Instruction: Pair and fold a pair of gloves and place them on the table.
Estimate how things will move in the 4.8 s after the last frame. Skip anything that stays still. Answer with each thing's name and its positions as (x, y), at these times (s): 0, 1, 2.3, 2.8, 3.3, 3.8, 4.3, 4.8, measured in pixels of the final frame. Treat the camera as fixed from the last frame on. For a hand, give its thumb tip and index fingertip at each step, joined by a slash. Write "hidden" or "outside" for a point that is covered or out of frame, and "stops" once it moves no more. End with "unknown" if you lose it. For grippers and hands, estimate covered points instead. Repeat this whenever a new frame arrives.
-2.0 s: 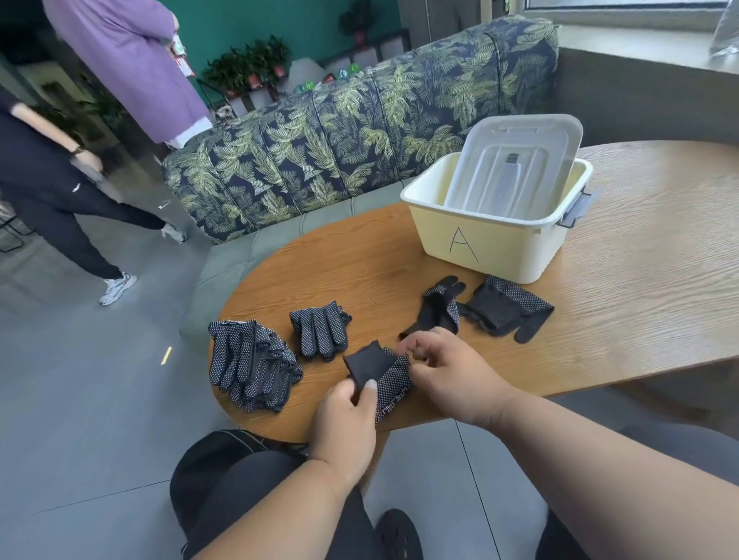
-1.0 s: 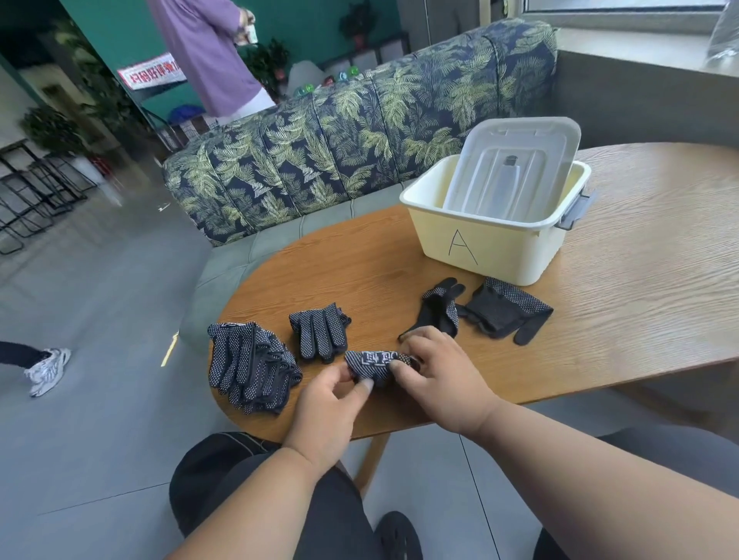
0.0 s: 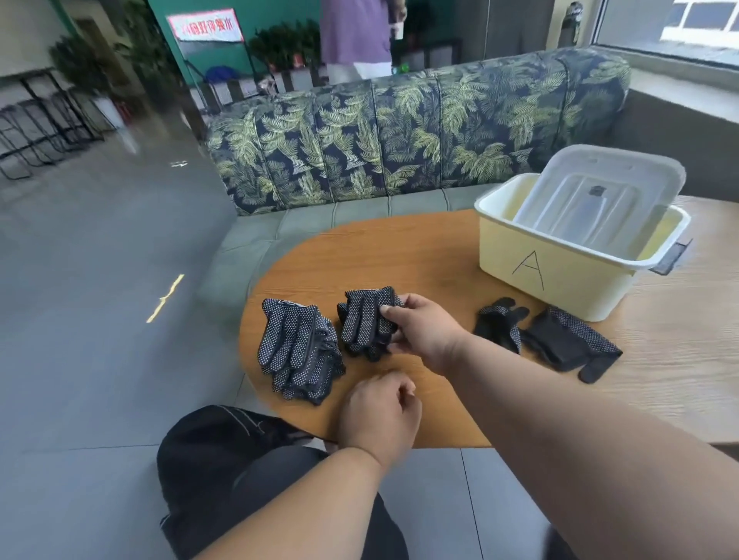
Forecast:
black dotted glove: (499, 323) (499, 323) (444, 366) (430, 374) (352, 390) (314, 376) (318, 377) (459, 393)
black dotted glove: (570, 343) (570, 343) (570, 343) (530, 320) (441, 407) (452, 394) (431, 398) (497, 386)
left hand: (406, 395)/(409, 392) (409, 396)/(404, 397) (405, 371)/(392, 397) (386, 371)/(372, 388) (344, 333)/(337, 360) (287, 309)/(279, 328) (301, 309)/(293, 324) (453, 371)/(453, 385)
right hand: (381, 308)/(385, 309) (435, 316)/(443, 302) (501, 350)/(503, 350) (536, 322)/(539, 332) (486, 356)/(474, 361) (487, 347)/(467, 347) (490, 371)/(495, 380) (514, 371)/(508, 375)

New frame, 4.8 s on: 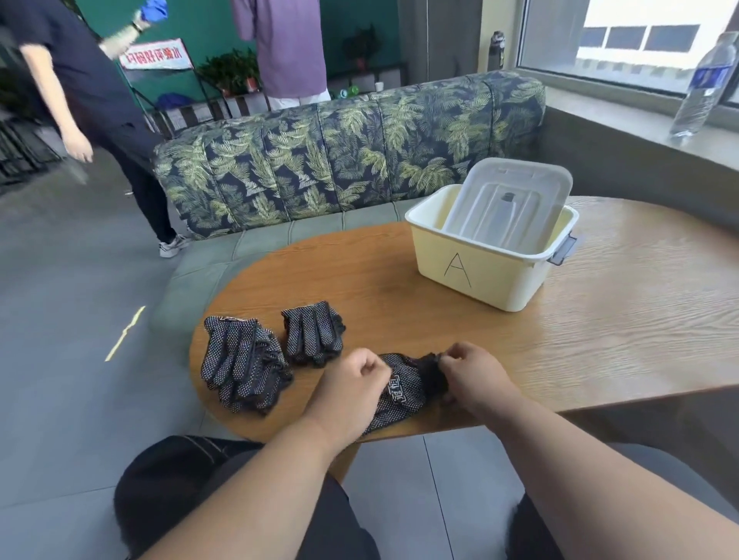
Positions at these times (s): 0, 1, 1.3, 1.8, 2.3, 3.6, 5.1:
black dotted glove: (400, 387) (388, 388) (380, 391) (380, 390) (379, 392) (380, 390) (389, 389)
left hand: (386, 366)/(386, 378) (342, 378)/(339, 383) (324, 378)/(325, 385) (337, 393)/(327, 404) (322, 391)/(315, 396) (369, 419)/(358, 407) (366, 357)/(366, 356)
right hand: (445, 362)/(441, 366) (430, 354)/(431, 329) (425, 361)/(417, 333) (428, 366)/(416, 345) (425, 367)/(415, 347) (423, 368)/(415, 353) (420, 372)/(402, 350)

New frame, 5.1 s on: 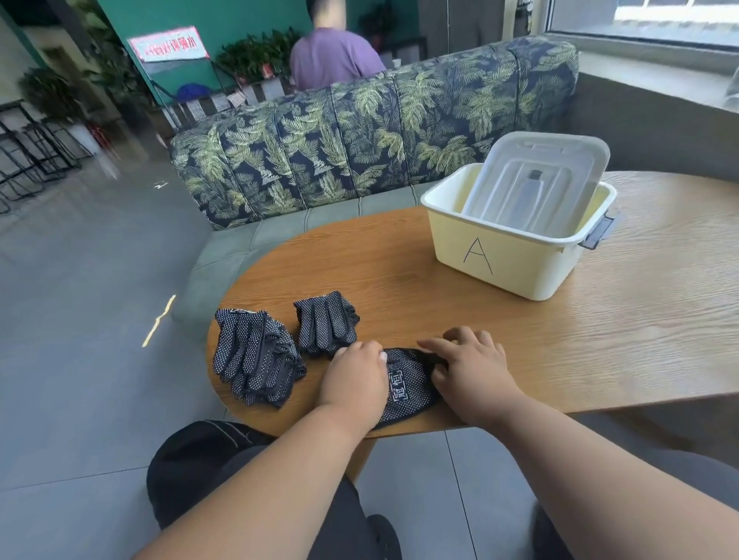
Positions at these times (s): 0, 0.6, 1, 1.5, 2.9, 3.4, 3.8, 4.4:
black dotted glove: (404, 382) (404, 385) (405, 385) (411, 384) (388, 392) (381, 389) (387, 385) (393, 385)
left hand: (379, 350)/(380, 348) (391, 350)/(385, 359) (399, 342)/(391, 348) (411, 346)/(390, 360) (382, 439)/(375, 404) (372, 428)/(364, 419) (358, 395)/(365, 393) (372, 394)/(376, 385)
right hand: (436, 366)/(417, 342) (438, 362)/(413, 349) (434, 364)/(415, 344) (432, 364)/(412, 351) (414, 370)/(409, 367) (393, 403)/(414, 370) stops

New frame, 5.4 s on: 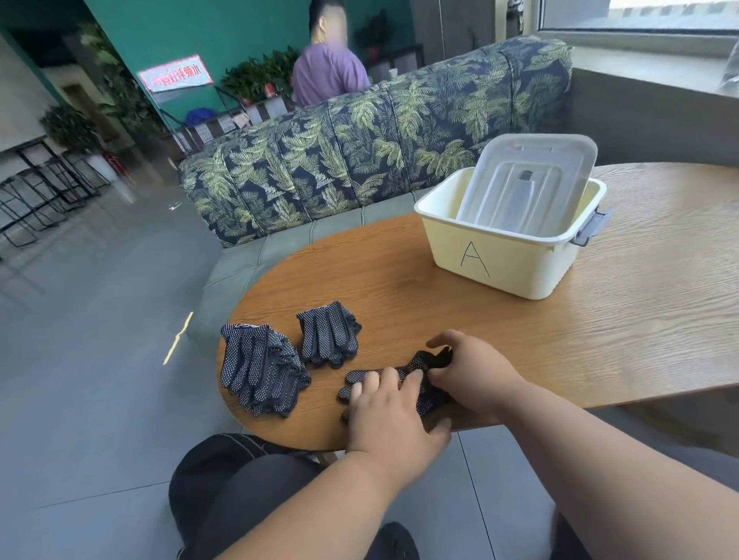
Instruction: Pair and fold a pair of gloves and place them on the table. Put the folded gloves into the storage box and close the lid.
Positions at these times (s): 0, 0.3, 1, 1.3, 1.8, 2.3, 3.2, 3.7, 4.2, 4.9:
folded pair of black dotted gloves: (329, 333) (329, 333) (329, 333) (329, 333) (329, 333) (329, 333) (335, 338) (352, 355) (406, 376) (407, 378)
black dotted glove: (413, 379) (395, 373) (392, 381) (392, 380) (393, 382) (394, 368) (426, 359) (432, 354) (476, 314) (457, 316)
left hand: (447, 420)/(418, 379) (425, 396)/(416, 401) (385, 363)/(394, 384) (394, 368)/(387, 362) (407, 406)/(390, 373) (380, 368)/(384, 349) (323, 329)/(335, 319) (348, 356)/(355, 338) (399, 372)/(422, 340) (396, 369)/(399, 351)
right hand: (432, 370)/(426, 344) (426, 359)/(411, 352) (425, 389)/(406, 366) (422, 398)/(403, 367) (418, 397)/(398, 364) (407, 370)/(419, 368) (430, 329)/(439, 347) (437, 324)/(444, 344) (493, 286)/(475, 292) (476, 289)/(457, 290)

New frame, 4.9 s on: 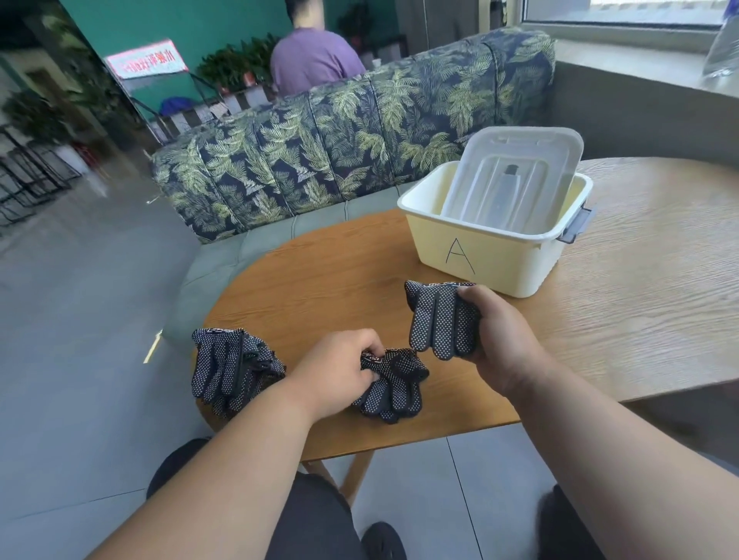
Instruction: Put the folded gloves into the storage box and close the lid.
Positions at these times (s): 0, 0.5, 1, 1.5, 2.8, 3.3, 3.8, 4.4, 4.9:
black dotted glove: (442, 318) (420, 319) (382, 368) (378, 374) hidden hidden hidden hidden hidden
stack of folded dotted gloves: hidden hidden hidden hidden (381, 372) (382, 371) (383, 368) (372, 355) (350, 369)
left hand: (379, 374)/(382, 355) (371, 361)/(379, 315) (316, 342)/(314, 318) (192, 351)/(218, 313) (357, 349)/(375, 345) (370, 344)/(368, 302) (378, 350)/(382, 351) (360, 345)/(379, 336) (343, 366)/(367, 352)
right hand: (461, 290)/(441, 290) (437, 295)/(418, 298) (388, 343)/(399, 354) (385, 349)/(405, 366) (400, 343)/(415, 342) (404, 353)/(413, 350) (409, 318)/(408, 332) (420, 305)/(403, 309) (417, 304)/(408, 306)

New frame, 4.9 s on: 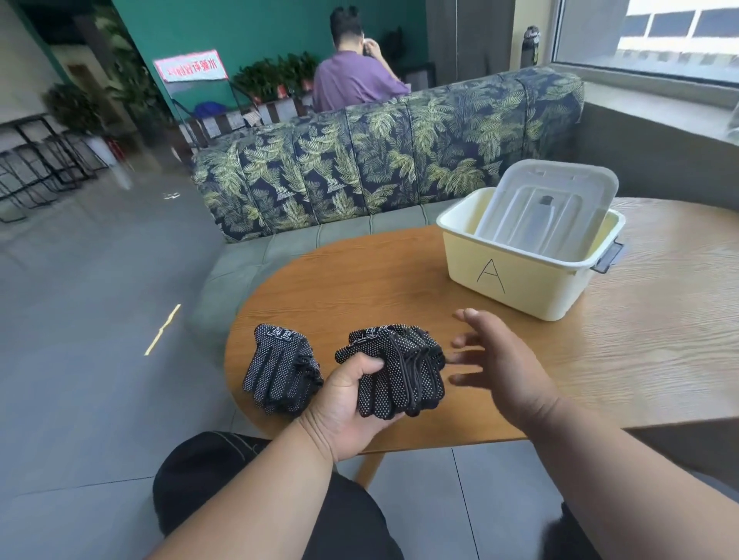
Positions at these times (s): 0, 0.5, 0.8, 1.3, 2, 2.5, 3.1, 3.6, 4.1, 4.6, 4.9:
stack of folded dotted gloves: (395, 369) (398, 360) (391, 357) (401, 334) (419, 317) (395, 314) (452, 328) (478, 353) stops
cream storage box marked A: (523, 263) (524, 263) (501, 299) (460, 386) (441, 369) stops
translucent plastic box lid: (546, 210) (546, 210) (546, 210) (546, 210) (546, 210) (438, 269) (504, 182) (475, 230) (468, 233) stops
left hand: (390, 365)/(410, 355) (383, 358)/(400, 357) (375, 359)/(396, 351) (374, 348)/(403, 332) (396, 311)/(417, 312) (369, 306)/(390, 303) (453, 312)/(459, 322) (479, 350)/(483, 357) (480, 346)/(462, 349) (313, 305)/(308, 299) (277, 359)/(260, 360)
right hand: (465, 314)/(451, 316) (538, 278)/(548, 285) (547, 313)/(553, 322) (507, 406)/(512, 414) (519, 297)/(531, 284) (468, 245)/(482, 254) (577, 197)/(567, 182) (540, 235)/(533, 226) (535, 237)/(532, 230) (527, 245)/(531, 234) (522, 251)/(530, 236)

